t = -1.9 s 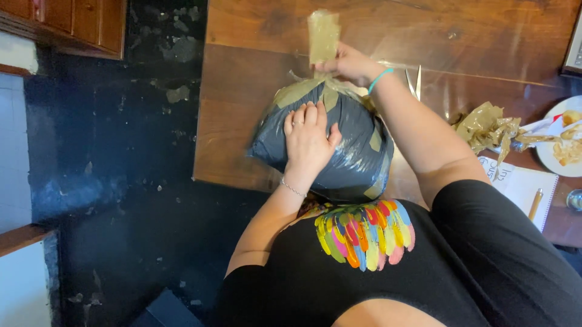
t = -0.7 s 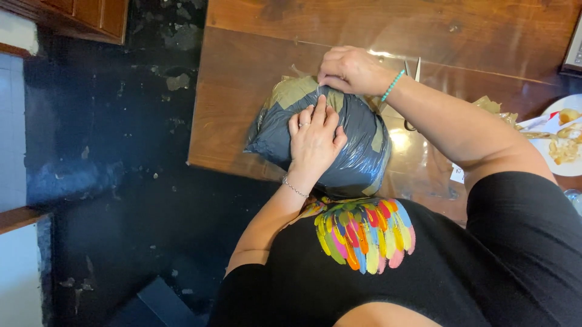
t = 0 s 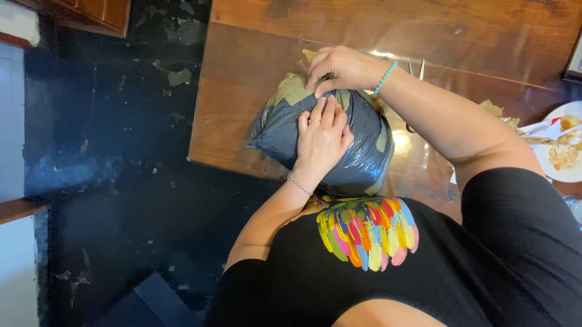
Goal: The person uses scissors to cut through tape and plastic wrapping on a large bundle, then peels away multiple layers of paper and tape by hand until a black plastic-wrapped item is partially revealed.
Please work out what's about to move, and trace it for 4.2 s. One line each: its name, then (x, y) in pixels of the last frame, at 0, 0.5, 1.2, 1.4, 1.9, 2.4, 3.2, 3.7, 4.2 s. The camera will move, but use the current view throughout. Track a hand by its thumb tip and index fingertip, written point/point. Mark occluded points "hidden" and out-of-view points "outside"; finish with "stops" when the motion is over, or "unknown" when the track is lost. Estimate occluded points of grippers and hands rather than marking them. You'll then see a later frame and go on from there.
tan packing tape and paper wrapping: (296, 84) (293, 84) (299, 71) (315, 65) (280, 103) (280, 82) (340, 58) (350, 69) (335, 70)
left hand: (344, 125)/(339, 111) (344, 124)/(340, 109) (346, 132)/(342, 115) (350, 131)/(345, 116) (351, 133)/(345, 115) (352, 132)/(345, 119) (328, 133)/(320, 105) (296, 124)/(296, 116) (342, 114)/(319, 86)
right hand: (315, 96)/(309, 90) (305, 70)/(311, 74) (303, 50)/(297, 53) (318, 27)/(317, 27) (287, 104)/(285, 102) (280, 70)/(287, 73) (353, 18)/(356, 21) (387, 29)/(381, 42) (332, 62)/(347, 71)

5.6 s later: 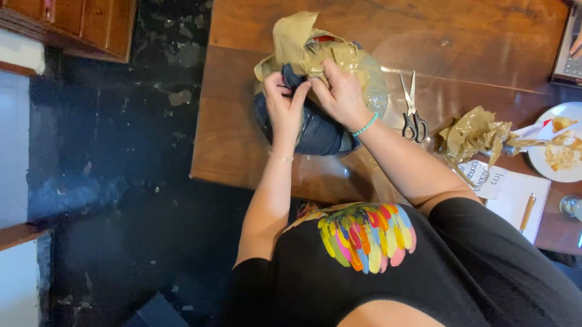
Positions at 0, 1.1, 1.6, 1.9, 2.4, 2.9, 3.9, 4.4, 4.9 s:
tan packing tape and paper wrapping: (314, 53) (329, 68) (333, 70) (310, 78) (313, 72) (311, 56) (316, 60) (314, 59) (311, 54)
left hand: (308, 84)/(286, 79) (277, 120)/(273, 135) (294, 130)/(301, 108) (326, 130)/(309, 108) (334, 124)/(312, 109) (321, 122)/(310, 106) (353, 129)/(344, 106) (350, 118)/(347, 104) (335, 111)/(351, 106)
right hand: (315, 78)/(326, 83) (347, 36)/(366, 52) (336, 62)/(354, 38) (361, 80)/(381, 89) (329, 110)/(340, 114) (328, 91)/(352, 84) (348, 112)/(357, 99) (357, 100)/(364, 103) (358, 96)/(356, 100)

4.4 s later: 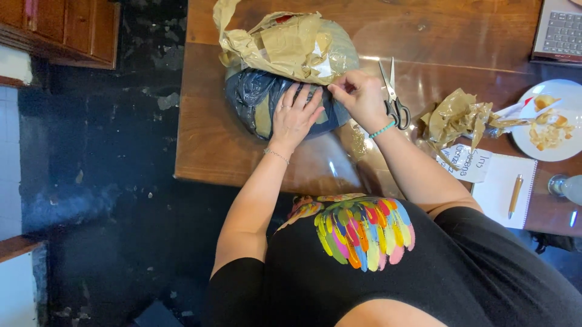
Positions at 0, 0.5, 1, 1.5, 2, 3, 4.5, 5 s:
black plastic-wrapped bundle: (289, 86) (288, 84) (285, 77) (281, 74) (279, 69) (279, 69) (279, 71) (278, 74)
tan packing tape and paper wrapping: (284, 47) (280, 42) (279, 33) (279, 28) (285, 26) (271, 26) (274, 28) (278, 33)
left hand: (325, 106)/(320, 91) (310, 99)/(325, 93) (303, 89)/(305, 82) (294, 87)/(302, 80) (286, 78)/(302, 70) (298, 95)/(306, 79) (311, 98)/(301, 70) (324, 99)/(324, 84)
right hand: (329, 87)/(337, 89) (330, 82)/(328, 86) (327, 88)/(330, 84) (317, 111)/(323, 94) (319, 130)/(314, 107) (315, 95)/(323, 62) (364, 45)/(382, 45) (323, 105)/(337, 95)

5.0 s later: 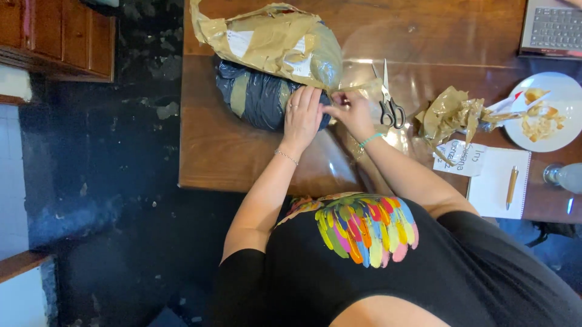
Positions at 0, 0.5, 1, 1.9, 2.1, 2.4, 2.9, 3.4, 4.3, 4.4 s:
black plastic-wrapped bundle: (276, 82) (275, 82) (264, 67) (276, 72) (276, 65) (280, 65) (289, 66) (297, 82) (288, 89) (288, 85)
tan packing tape and paper wrapping: (273, 42) (275, 41) (265, 28) (268, 24) (277, 18) (287, 23) (290, 25) (303, 39) (297, 43) (298, 42)
left hand: (321, 103)/(321, 89) (320, 105)/(320, 90) (286, 88)/(286, 76) (267, 79)/(267, 82) (272, 69)/(269, 73) (306, 78)/(310, 66) (330, 96)/(337, 77) (321, 131)/(333, 128) (307, 104)/(298, 105) (321, 104)/(293, 97)
right hand: (321, 109)/(334, 99) (336, 88)/(342, 92) (310, 67)/(325, 68) (321, 65)/(314, 49) (319, 87)/(343, 61) (333, 63)/(346, 67) (356, 65)/(371, 65) (374, 45)/(381, 31) (313, 90)/(317, 84) (310, 85)/(317, 80)

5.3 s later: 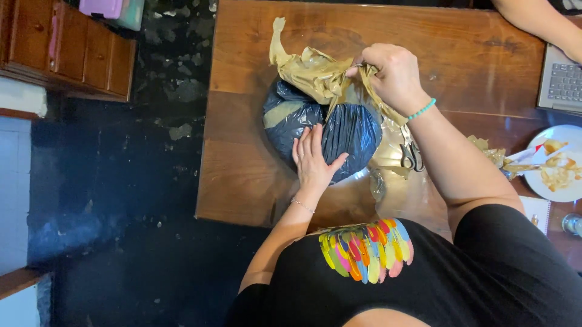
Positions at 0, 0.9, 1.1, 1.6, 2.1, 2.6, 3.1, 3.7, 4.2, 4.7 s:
black plastic-wrapped bundle: (322, 129) (336, 136) (324, 132) (325, 125) (327, 125) (324, 128) (325, 129) stops
tan packing tape and paper wrapping: (320, 74) (334, 72) (320, 78) (339, 63) (343, 66) (338, 70) (324, 75) (332, 75) (324, 80) (325, 79)
black-handled scissors: (410, 153) (410, 153) (410, 153) (410, 153) (410, 153) (410, 153) (410, 153) (410, 153) (410, 153) (406, 135)
left hand: (345, 153)/(318, 127) (286, 113)/(268, 101) (365, 145)/(363, 116) (360, 142)/(359, 119) (360, 126)/(355, 102) (358, 103)/(356, 93) (365, 126)/(367, 97) (349, 117)/(361, 122) (361, 122)/(361, 99) (374, 99)/(393, 93)
right hand: (346, 67)/(363, 73) (362, 65)/(395, 75) (347, 71)/(374, 76) (347, 42)/(381, 39) (384, 65)/(381, 17) (356, 96)/(370, 93) (373, 82)/(379, 83) (369, 97)/(380, 80) (368, 95)/(381, 68) (389, 150)/(414, 127)

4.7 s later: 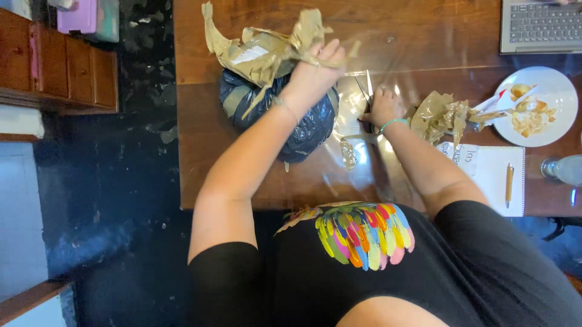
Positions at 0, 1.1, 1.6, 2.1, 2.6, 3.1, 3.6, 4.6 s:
black plastic-wrapped bundle: (280, 107) (283, 110) (281, 107) (286, 114) (285, 111) (285, 110) (286, 111) (292, 112)
tan packing tape and paper wrapping: (268, 53) (243, 52) (240, 52) (236, 54) (234, 52) (240, 44) (243, 45) (249, 43)
black-handled scissors: (370, 102) (313, 124) (305, 111) (321, 44) (316, 56) (318, 70) (321, 76) (325, 92)
left hand: (320, 66)/(337, 56) (297, 56)/(291, 66) (299, 60)/(295, 65) (292, 60)/(288, 69) (298, 51)/(281, 56) (299, 71)/(307, 65) (303, 59)/(297, 63) (312, 79)/(320, 53)
right hand: (358, 119)/(379, 93) (307, 125)/(304, 126) (300, 112)/(300, 112) (297, 81)/(315, 66) (307, 84)/(314, 81) (307, 87)/(316, 87) (306, 89)/(315, 90) (308, 97)/(315, 97)

